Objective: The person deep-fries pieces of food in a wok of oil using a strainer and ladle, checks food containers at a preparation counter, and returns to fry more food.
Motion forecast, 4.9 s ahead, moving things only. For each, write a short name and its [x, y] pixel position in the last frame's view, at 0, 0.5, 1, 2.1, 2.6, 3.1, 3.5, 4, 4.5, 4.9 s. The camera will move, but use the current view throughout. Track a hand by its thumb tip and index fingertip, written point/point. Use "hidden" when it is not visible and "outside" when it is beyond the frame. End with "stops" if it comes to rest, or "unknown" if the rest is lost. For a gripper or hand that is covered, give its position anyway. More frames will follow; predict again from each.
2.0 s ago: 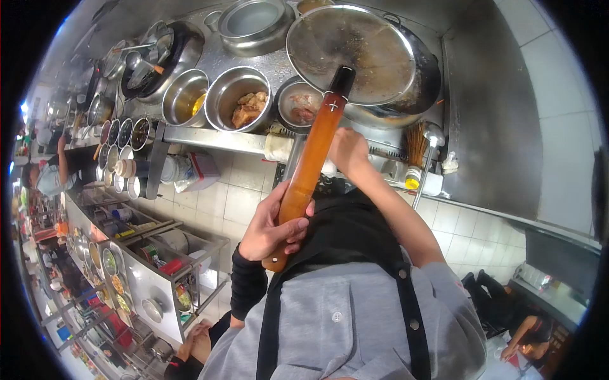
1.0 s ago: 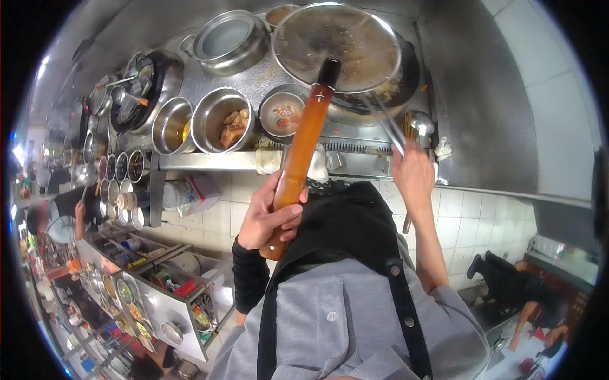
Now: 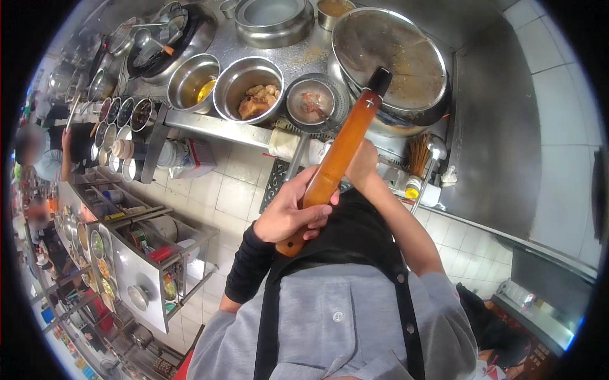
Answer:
mesh strainer with wooden handle: [388, 63] [390, 62] [380, 57] [395, 78] stops
metal tongs: [325, 119] [326, 115] [417, 128] [491, 141] [453, 71] [426, 60] [300, 35] [241, 13] [205, 21] [198, 29]
small steel bowl: [311, 102] [311, 102] [311, 102] [311, 102] [308, 103] [298, 75] outside [248, 6] [205, 30] [201, 29]
left hand: [333, 213]/[338, 171] [331, 214]/[337, 169] [317, 218]/[322, 173] [349, 142]/[359, 117] [303, 118]/[299, 123] [277, 93]/[271, 95] [239, 9]/[236, 4] [244, 12]/[244, 13] [207, 27]/[206, 32] [204, 35]/[200, 34]
right hand: [344, 145]/[345, 142] [354, 149]/[356, 151] [420, 152]/[425, 159] [482, 183]/[486, 189] [466, 118]/[476, 119] [439, 109]/[446, 110] [301, 81]/[311, 80] [234, 38]/[246, 40] [217, 20]/[226, 19] [214, 32]/[219, 32]

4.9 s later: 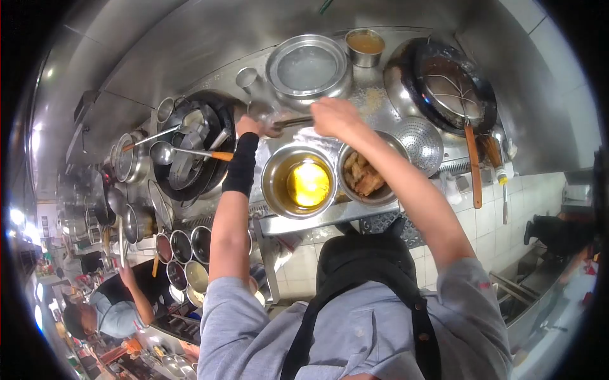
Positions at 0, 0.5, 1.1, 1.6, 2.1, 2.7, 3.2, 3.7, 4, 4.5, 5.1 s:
metal tongs: [293, 122] [305, 92] [326, 81] [342, 99] [451, 178] [471, 182] [462, 201] [489, 218] [524, 219] [528, 232] [501, 200]
small steel bowl: [264, 118] [261, 104] [259, 106] [256, 123] [255, 246] [318, 369] outside outside stops
left hand: [259, 122]/[250, 123] [252, 107]/[245, 105] [248, 109]/[243, 110] [251, 141]/[244, 128] [259, 257]/[256, 262] [331, 365]/[331, 365] outside [362, 291]/[362, 283] [404, 259]/[403, 252] [448, 237]/[444, 236] [437, 215]/[433, 210]
right hand: [326, 120]/[324, 117] [344, 100]/[343, 100] [353, 102]/[351, 102] [367, 123]/[372, 125] [465, 203]/[469, 195] [482, 202]/[485, 193] [479, 221]/[484, 213] [496, 242]/[500, 236] [522, 254]/[527, 247] [522, 233]/[519, 234] [498, 184]/[496, 183]

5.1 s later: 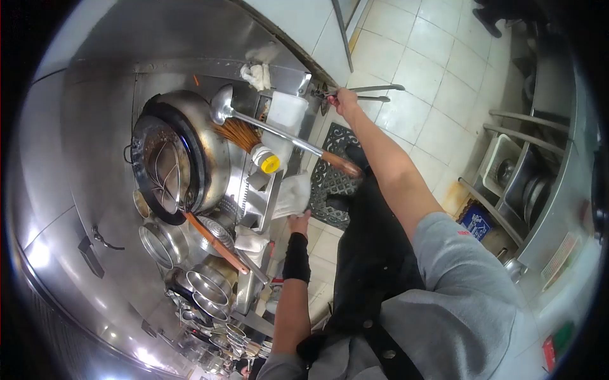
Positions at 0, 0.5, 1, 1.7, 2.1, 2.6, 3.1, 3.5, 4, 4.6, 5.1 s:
metal tongs: [366, 93] hidden hidden hidden hidden hidden hidden hidden [287, 210] stops
left hand: [306, 213]/[301, 210] [314, 234]/[311, 230] [327, 288]/[325, 279] [300, 287]/[299, 283] [290, 282]/[293, 282] [284, 275]/[287, 272] [286, 283]/[287, 281] [293, 288]/[296, 287] [274, 329]/[267, 323] [250, 377]/[240, 377] [265, 346]/[261, 340]
right hand: [337, 87]/[334, 89] [331, 132]/[331, 134] [300, 134]/[299, 140] [318, 234]/[324, 238] [292, 350]/[288, 348] [286, 340]/[286, 338] [285, 366]/[283, 367] outside outside outside [232, 370]/[242, 373]

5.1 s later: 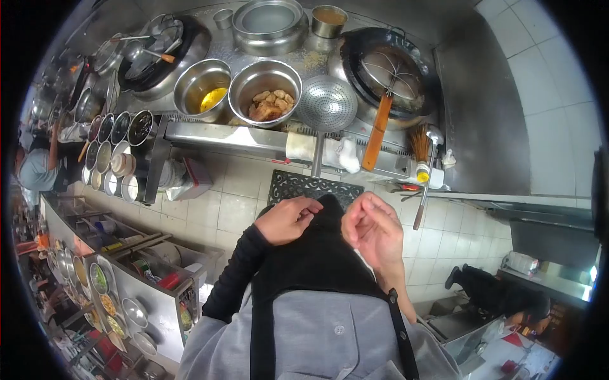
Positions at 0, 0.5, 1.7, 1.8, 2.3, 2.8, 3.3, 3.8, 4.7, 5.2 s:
left hand: [310, 216]/[318, 207] [304, 210]/[304, 208] [331, 222]/[328, 223] [319, 219]/[318, 220] [321, 205]/[321, 205] [410, 308]/[409, 310] outside outside outside outside
right hand: [371, 198]/[358, 214] [408, 180]/[399, 190] [393, 192]/[389, 198] [388, 199]/[383, 203] [422, 264]/[415, 265] [448, 325]/[444, 323] [416, 375]/[416, 372] outside outside outside

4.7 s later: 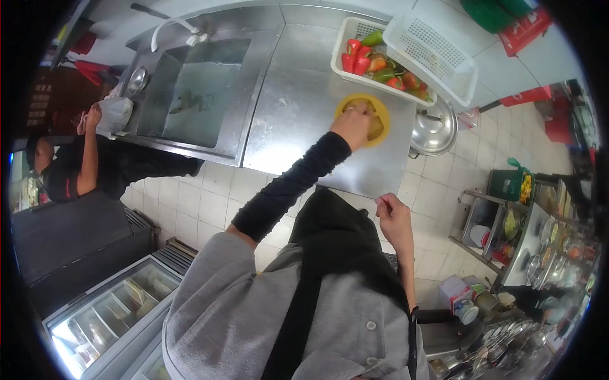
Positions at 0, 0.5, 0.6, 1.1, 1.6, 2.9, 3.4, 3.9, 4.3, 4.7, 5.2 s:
plastic pitcher of red sauce: [362, 128] [385, 139] [385, 139] [380, 139] [372, 130] [372, 130] hidden hidden hidden hidden hidden
yellow pitcher lid: [364, 120] [376, 113] [358, 91] [315, 80] [307, 80] hidden hidden hidden hidden hidden hidden
left hand: [359, 131]/[370, 116] [371, 115]/[386, 104] [351, 94]/[363, 83] [314, 93]/[318, 76] [284, 141]/[280, 121] [452, 338]/[464, 339] [456, 347]/[453, 349] [488, 320]/[488, 318] [510, 313]/[506, 313] [521, 324]/[518, 326] [520, 317]/[518, 319]
right hand: [381, 201]/[381, 203] [397, 217]/[396, 218] [401, 221]/[399, 222] [388, 169]/[386, 163] [381, 162]/[386, 149] [462, 316]/[465, 299] [462, 346]/[467, 331] [505, 328]/[504, 318] [517, 320]/[517, 312] [526, 316]/[524, 314] [523, 313]/[523, 310]

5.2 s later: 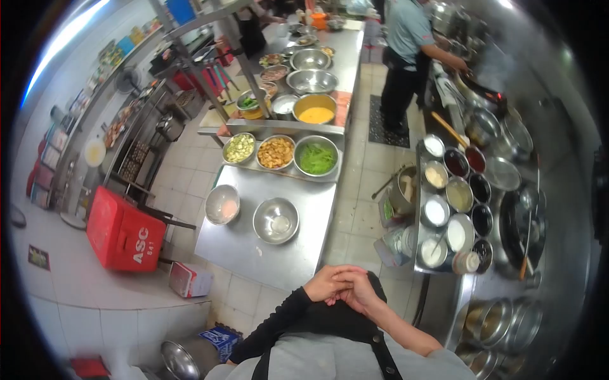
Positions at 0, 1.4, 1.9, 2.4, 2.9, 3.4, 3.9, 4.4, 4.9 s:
left hand: [349, 283]/[360, 275] [329, 254]/[325, 249] [334, 259]/[329, 259] [379, 278]/[370, 282] [383, 375]/[376, 372] outside outside [385, 379]/[382, 378] outside
right hand: [336, 278]/[329, 280] [320, 236]/[303, 245] [338, 245]/[324, 247] [386, 273]/[373, 269] [394, 379]/[390, 367] outside outside outside outside

